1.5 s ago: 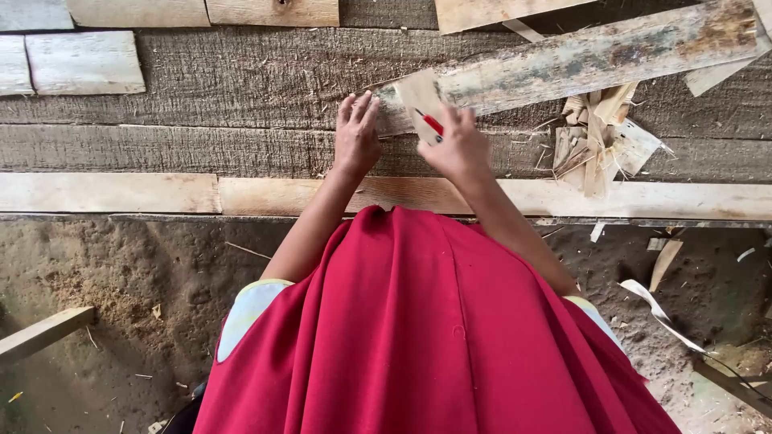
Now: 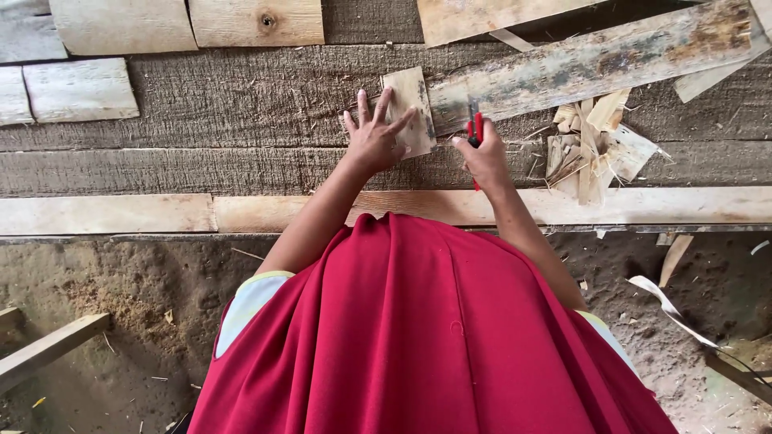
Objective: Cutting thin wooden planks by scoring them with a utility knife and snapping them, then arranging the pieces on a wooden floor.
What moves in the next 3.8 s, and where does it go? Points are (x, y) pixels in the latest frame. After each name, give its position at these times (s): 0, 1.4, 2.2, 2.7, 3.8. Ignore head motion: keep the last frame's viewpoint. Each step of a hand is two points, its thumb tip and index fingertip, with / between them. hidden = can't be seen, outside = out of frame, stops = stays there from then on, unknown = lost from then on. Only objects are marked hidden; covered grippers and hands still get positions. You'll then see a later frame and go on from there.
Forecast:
red utility knife: (476, 139) (430, 98) (438, 130) (446, 145) (432, 106)
right hand: (456, 141)/(468, 132) (424, 108)/(435, 102) (433, 134)/(439, 131) (439, 151)/(452, 150) (424, 114)/(436, 113)

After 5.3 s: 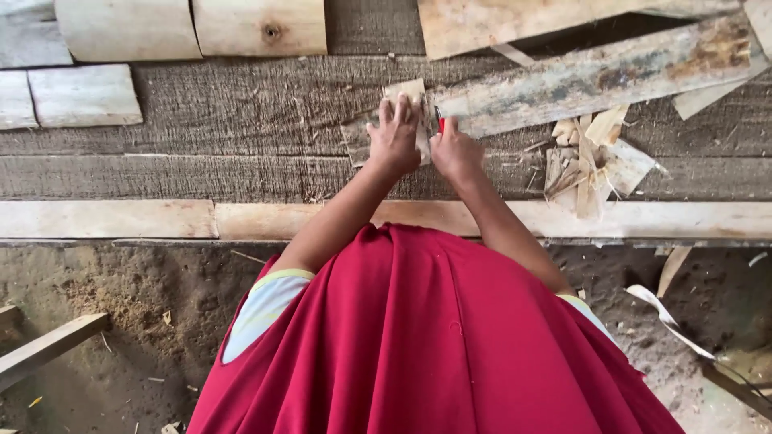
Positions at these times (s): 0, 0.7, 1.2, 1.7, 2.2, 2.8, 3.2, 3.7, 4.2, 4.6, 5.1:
red utility knife: (442, 127) (430, 113) (437, 133) (445, 155) (441, 108) (429, 111) (437, 123) (424, 102) (427, 109) (433, 132) (440, 157)
left hand: (413, 152)/(415, 107) (414, 154)/(414, 104) (416, 151)/(416, 103) (427, 156)/(428, 105) (418, 154)/(413, 101) (413, 151)/(423, 98) (409, 151)/(414, 99) (410, 155)/(411, 100) (411, 146)/(421, 92) (407, 146)/(423, 99) (430, 160)/(426, 99)
right hand: (435, 135)/(445, 130) (428, 131)/(438, 127) (430, 152)/(442, 146) (439, 172)/(452, 161) (435, 122)/(441, 117) (430, 135)/(442, 128) (434, 139)/(444, 137) (429, 121)/(436, 115) (427, 130)/(439, 125) (434, 155)/(445, 146) (437, 174)/(446, 170)

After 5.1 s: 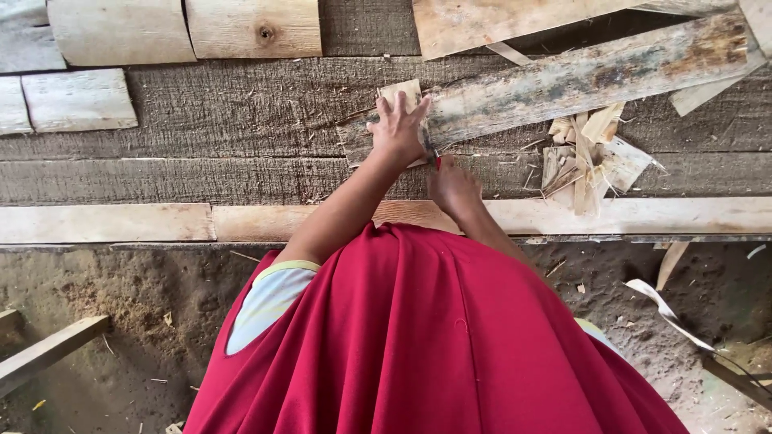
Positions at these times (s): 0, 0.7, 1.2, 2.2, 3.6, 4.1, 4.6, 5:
long mottled wooden plank: (577, 80) (577, 80) (577, 80) (577, 80) (609, 72) (500, 43) (381, 89) (300, 96)
small pale rectangular wood template: (405, 119) (406, 127) (406, 127) (469, 99) (479, 148) (472, 141) stops
red utility knife: (438, 164) (476, 171) stops
short mottled wood offcut: hidden (361, 139) (360, 141) (364, 141) (546, 124) stops
left hand: (427, 161)/(423, 101) (362, 148)/(341, 117) (358, 136)/(336, 133) (367, 157)/(355, 114) (450, 120)/(439, 110) (319, 105)/(308, 96) (244, 124)/(204, 111) (249, 143)/(223, 109)
right hand: (435, 176)/(444, 171) (414, 167)/(420, 134) (415, 152)/(431, 118) (474, 118)/(469, 114) (499, 161)/(495, 151) (493, 140)/(497, 116) (407, 113)/(405, 112) (321, 120)/(326, 123)

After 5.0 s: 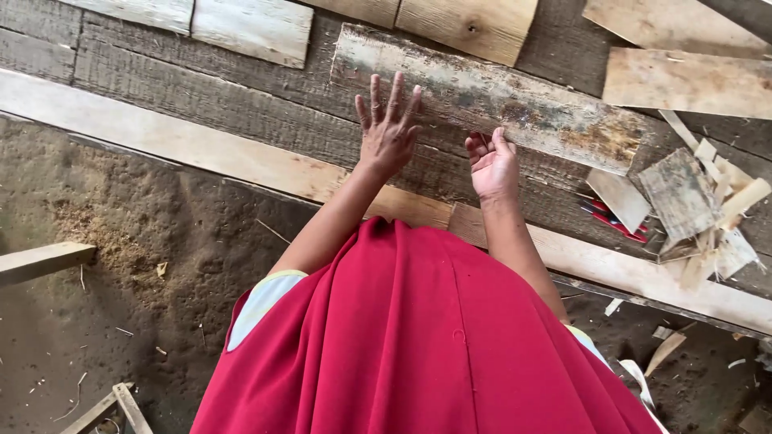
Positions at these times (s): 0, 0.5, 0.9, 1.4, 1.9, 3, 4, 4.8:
long mottled wooden plank: (485, 100) (457, 85) (452, 83) (451, 80) (450, 80) (457, 82) stops
small pale rectangular wood template: (619, 199) (619, 199) (619, 199) (619, 199) (619, 199) (619, 199) (633, 195) (441, 134)
red utility knife: (614, 222) (614, 222) (614, 222) (614, 222) (614, 222) (614, 222) (613, 224) (493, 153)
left hand: (424, 127)/(419, 88) (396, 107)/(397, 72) (395, 105)/(394, 70) (394, 103)/(392, 68) (394, 103)/(392, 69) (402, 95)/(393, 67) (594, 189)/(587, 190) (425, 100)/(433, 83)
right hand: (498, 129)/(499, 133) (470, 112)/(469, 119) (466, 108)/(465, 118) (462, 106)/(462, 111) (461, 107)/(460, 108) (459, 121)/(454, 127) (615, 241)/(628, 224) (467, 156)/(471, 147)

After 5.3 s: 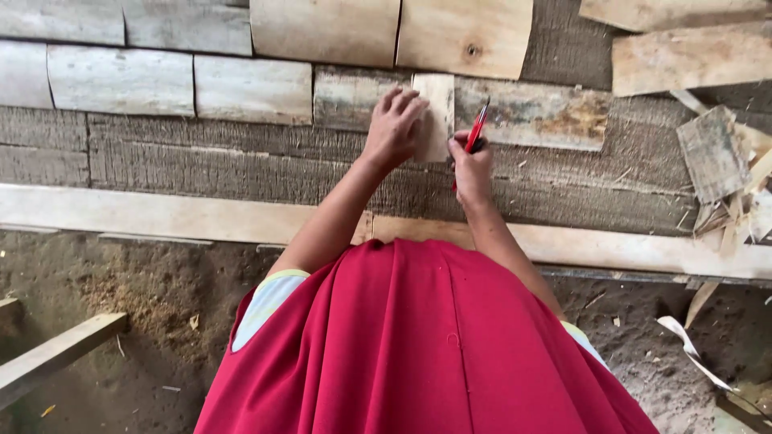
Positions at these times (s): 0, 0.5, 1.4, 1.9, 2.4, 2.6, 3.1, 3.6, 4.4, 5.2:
red utility knife: (473, 137) (470, 131) (500, 120) (479, 118) (478, 113) (467, 103) (458, 96) (461, 93) (458, 92) (449, 139)
left hand: (418, 120)/(425, 102) (432, 124)/(437, 99) (435, 127)/(439, 91) (432, 126)/(443, 93) (436, 129)/(445, 92) (440, 135)/(444, 92) (440, 134)/(445, 94) (439, 133)/(444, 92) (439, 131)/(444, 93) (442, 127)/(445, 91)
right hand: (450, 142)/(454, 136) (448, 144)/(458, 138) (481, 122)/(489, 122) (461, 131)/(478, 125) (462, 121)/(475, 114) (457, 126)/(481, 91) (446, 117)/(469, 84) (455, 119)/(473, 83) (450, 117)/(472, 83) (444, 164)/(464, 131)

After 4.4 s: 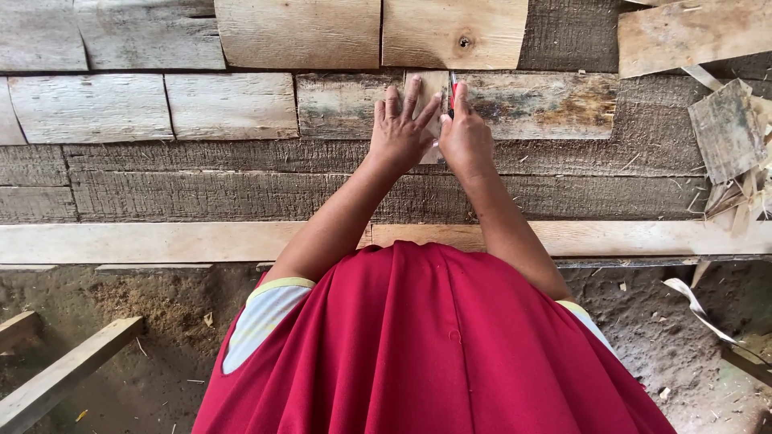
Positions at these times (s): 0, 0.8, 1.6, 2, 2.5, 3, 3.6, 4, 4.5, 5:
red utility knife: (452, 99) (446, 151) (453, 105) (452, 105) (448, 165) (456, 109) (450, 104) (448, 158) (455, 103) (449, 103)
right hand: (445, 121)/(466, 82) (442, 174)/(461, 137) (449, 126)/(466, 86) (447, 124)/(466, 83) (440, 187)/(457, 152) (452, 128)/(470, 88) (448, 127)/(459, 92) (446, 179)/(459, 146) (452, 126)/(467, 89) (449, 124)/(460, 90)

